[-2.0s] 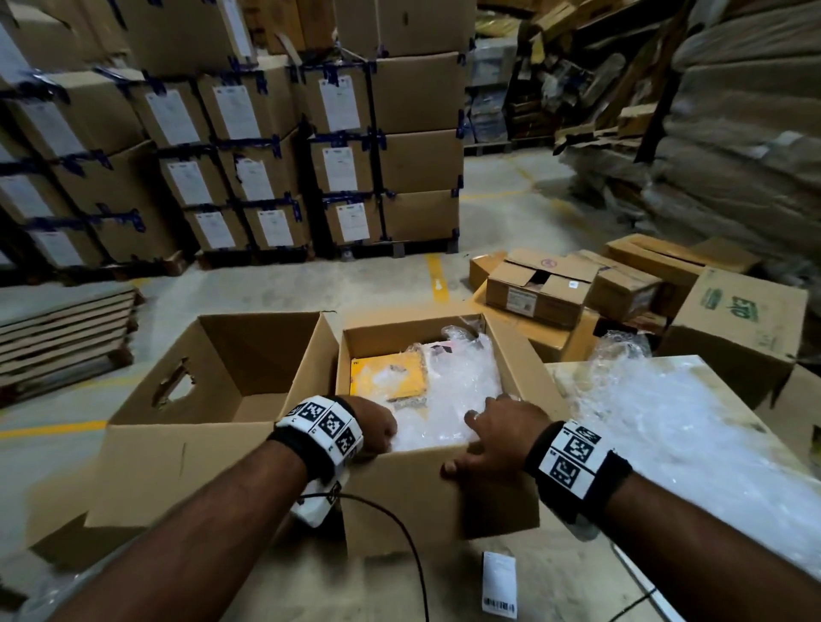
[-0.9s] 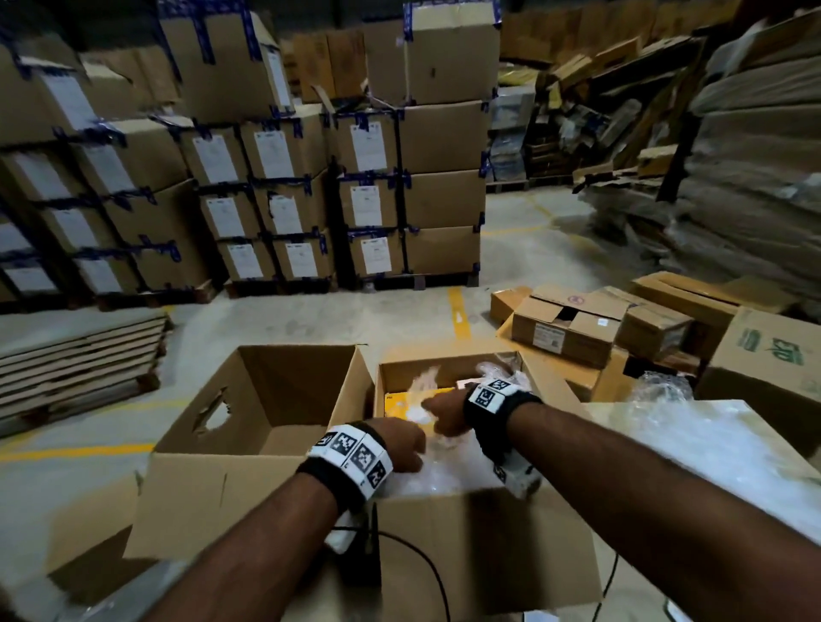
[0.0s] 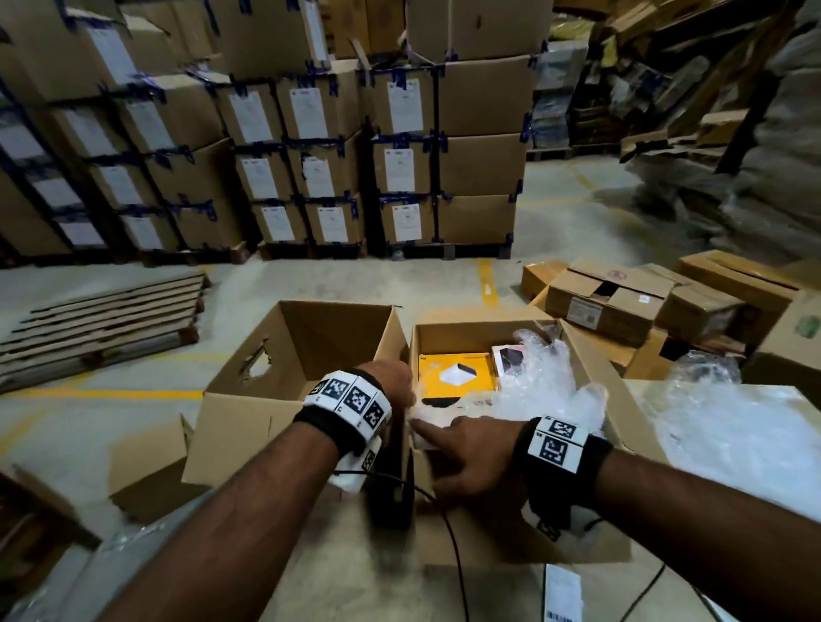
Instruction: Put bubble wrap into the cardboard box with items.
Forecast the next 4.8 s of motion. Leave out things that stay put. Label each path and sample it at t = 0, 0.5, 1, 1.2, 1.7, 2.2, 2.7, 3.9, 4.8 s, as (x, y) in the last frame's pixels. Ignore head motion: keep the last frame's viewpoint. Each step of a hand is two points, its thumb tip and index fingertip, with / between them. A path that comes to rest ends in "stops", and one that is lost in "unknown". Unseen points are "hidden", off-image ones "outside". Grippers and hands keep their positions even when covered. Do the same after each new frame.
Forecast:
clear bubble wrap sheet: (481, 408) (481, 404) (475, 429) (485, 431) (504, 420) (499, 425) (516, 428) (484, 426) (484, 426)
clear bubble wrap sheet: (738, 442) (738, 442) (738, 442) (738, 442) (738, 442) (738, 442) (738, 442) outside (522, 287)
left hand: (411, 393)/(400, 387) (415, 423)/(429, 423) (497, 399)/(491, 364) (503, 411)/(464, 421) (486, 437)/(465, 408) (466, 436)/(462, 398) (464, 425)/(467, 412) (614, 429)/(582, 388) (505, 276)/(498, 254)
right hand: (431, 490)/(415, 426) (421, 486)/(438, 465) (490, 478)/(498, 426) (493, 478)/(496, 413) (510, 419)/(550, 419) (511, 435)/(523, 399) (520, 456)/(540, 439) outside (530, 326)/(539, 253)

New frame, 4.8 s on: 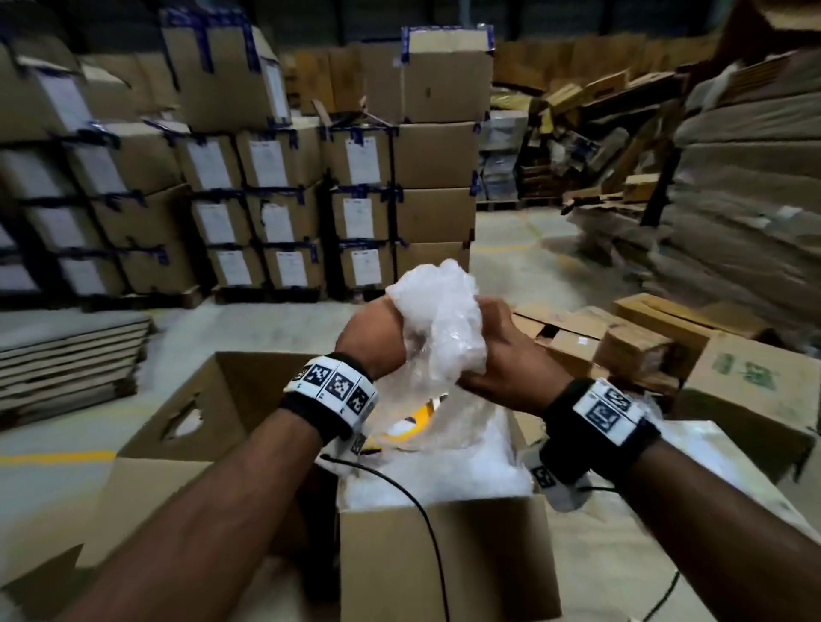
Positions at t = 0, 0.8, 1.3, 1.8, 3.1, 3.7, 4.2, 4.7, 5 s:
clear bubble wrap sheet: (439, 340) (395, 429) (396, 360) (422, 326) (432, 451) (418, 463) (400, 468) (415, 452) (390, 455)
left hand: (424, 330)/(421, 308) (347, 390)/(373, 389) (359, 406)/(340, 398) (378, 352)/(381, 335) (382, 429)/(384, 412) (379, 429)/(383, 424) (366, 409)/(378, 414) (371, 439)/(387, 436) (346, 390)/(344, 395)
right hand: (447, 378)/(454, 308) (395, 425)/(376, 402) (419, 328)/(392, 311) (455, 327)/(445, 320) (437, 399)/(429, 401) (428, 415)/(405, 422) (414, 447)/(393, 447) (403, 384)/(403, 353) (365, 417)/(370, 398)

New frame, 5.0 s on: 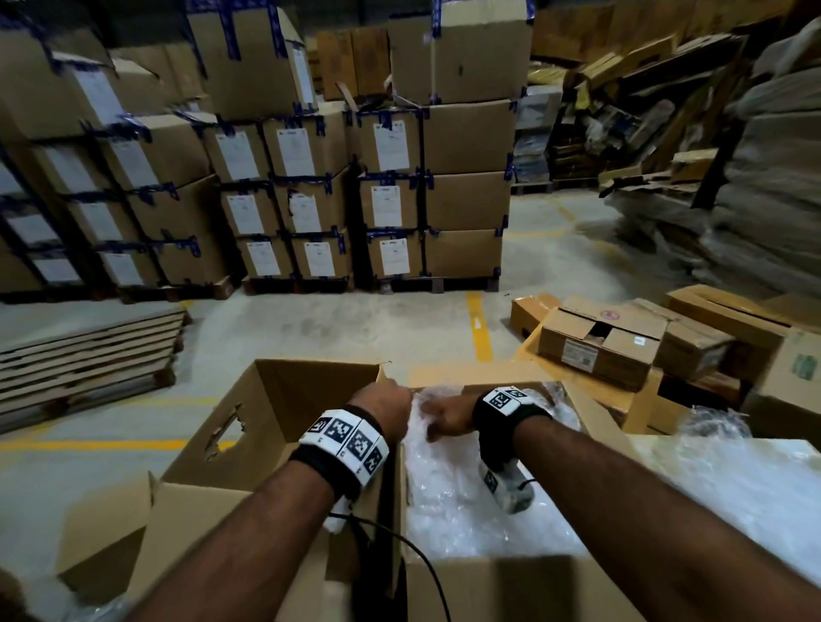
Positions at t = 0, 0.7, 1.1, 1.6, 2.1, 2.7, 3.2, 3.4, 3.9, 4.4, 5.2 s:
clear bubble wrap sheet: (449, 481) (465, 472) (442, 479) (486, 480) (463, 515) (441, 500) (464, 486) (464, 481) (427, 496) (452, 484) (504, 470)
clear bubble wrap sheet: (776, 500) (776, 500) (776, 500) (776, 500) (776, 500) (776, 500) (776, 500) (776, 500) (776, 500) (776, 500) outside
left hand: (403, 412)/(400, 416) (418, 432)/(426, 424) (410, 413)/(416, 401) (418, 457)/(429, 412) (432, 509)/(445, 444) (418, 430)/(422, 430) (458, 424)/(456, 400) (453, 430)/(451, 400) (442, 445)/(452, 411) (431, 476)/(439, 436) (621, 497)/(610, 448)
right hand: (422, 439)/(423, 414) (465, 394)/(440, 392) (428, 423)/(419, 414) (501, 411)/(479, 416) (462, 493)/(443, 479) (459, 483)/(435, 444) (478, 430)/(458, 430) (504, 424)/(502, 433) (446, 484)/(447, 464) (453, 541)/(473, 494) outside

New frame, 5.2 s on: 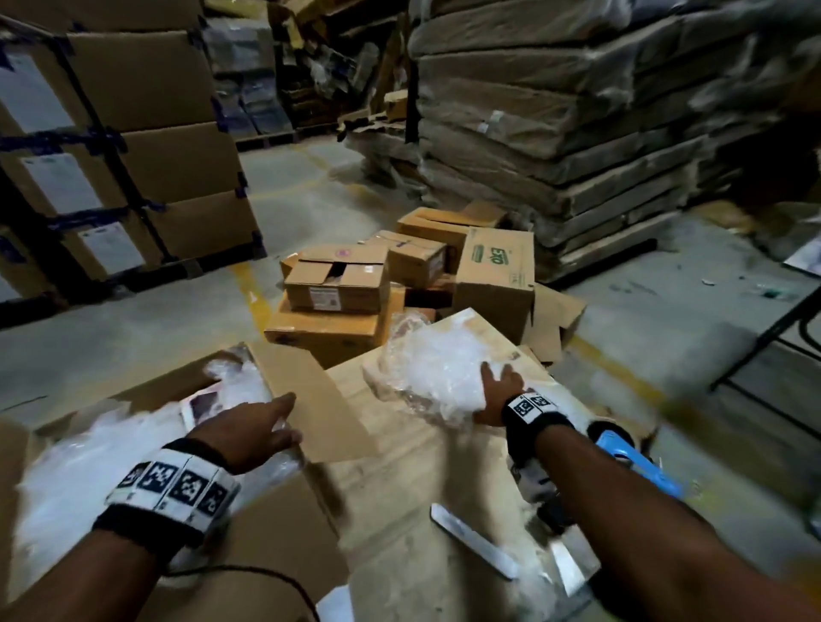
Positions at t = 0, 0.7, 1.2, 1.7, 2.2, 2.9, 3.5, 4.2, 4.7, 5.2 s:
clear bubble wrap sheet: (455, 372) (471, 358) (364, 266) (160, 188) (103, 426) (172, 442) (152, 444) (163, 456) (184, 448) (183, 450)
left hand: (298, 428)/(292, 386) (303, 427)/(289, 402) (378, 323)/(363, 290) (108, 234)/(119, 261) (51, 408)/(47, 429) (219, 416)/(212, 394) (153, 422)/(140, 402) (172, 410)/(169, 407) (179, 395)/(184, 392) (190, 388)/(200, 378)
right hand: (470, 416)/(486, 358) (524, 311)/(503, 299) (389, 203)/(358, 191) (283, 116)/(244, 85) (192, 387)/(192, 375) (245, 460)/(209, 410) (199, 470)/(186, 452) (193, 402)/(201, 378) (221, 391)/(213, 375) (213, 385)/(209, 379)

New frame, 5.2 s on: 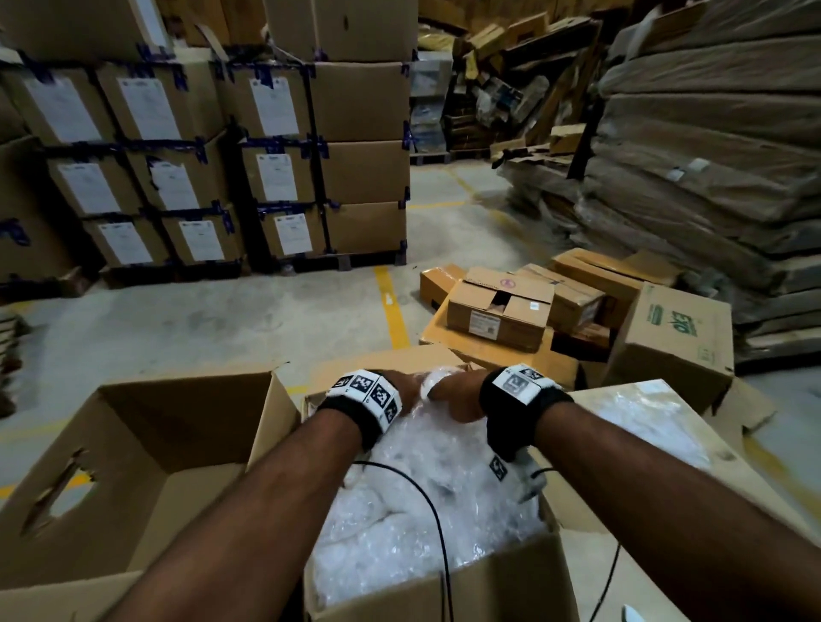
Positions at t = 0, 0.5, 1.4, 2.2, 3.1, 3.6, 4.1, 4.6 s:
clear bubble wrap sheet: (430, 462) (449, 476) (440, 477) (442, 471) (417, 479) (394, 501) stops
left hand: (424, 398)/(424, 388) (433, 472)/(444, 410) (472, 412)/(467, 371) (428, 459)/(436, 402) (387, 422)/(375, 401) (289, 464)/(284, 457) (325, 513)/(306, 490) (327, 512)/(300, 498)
right hand: (454, 404)/(440, 394) (488, 401)/(454, 395) (460, 582)/(461, 491) (483, 449)/(447, 425) (424, 423)/(415, 387) (325, 480)/(318, 420) (309, 503)/(316, 435) (318, 482)/(318, 421)

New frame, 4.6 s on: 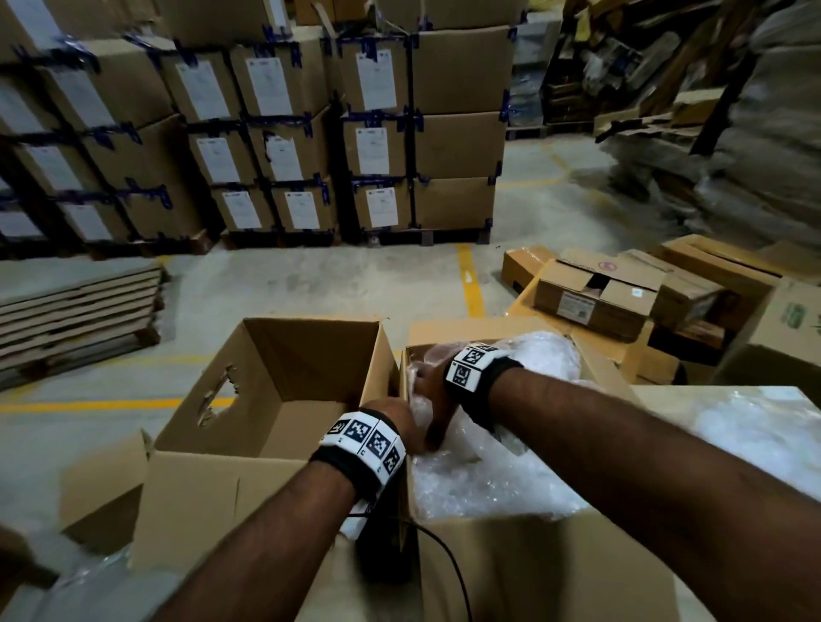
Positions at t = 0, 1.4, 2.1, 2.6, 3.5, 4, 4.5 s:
clear bubble wrap sheet: (488, 455) (513, 442) (520, 445) (530, 442) (551, 402) (548, 422) (548, 422)
small crumpled bubble wrap: (763, 436) (763, 436) (763, 436) (763, 436) (763, 436) (763, 436) (779, 490)
left hand: (425, 448)/(401, 432) (481, 414)/(472, 348) (488, 369)/(496, 344) (516, 375)/(528, 356) (578, 417)/(605, 391) (690, 498)/(683, 462) (648, 507)/(650, 470)
right hand: (416, 422)/(415, 372) (487, 398)/(500, 341) (508, 407)/(536, 345) (544, 395)/(543, 355) (631, 530)/(610, 483) (783, 557)/(800, 488) (773, 551)/(756, 521)

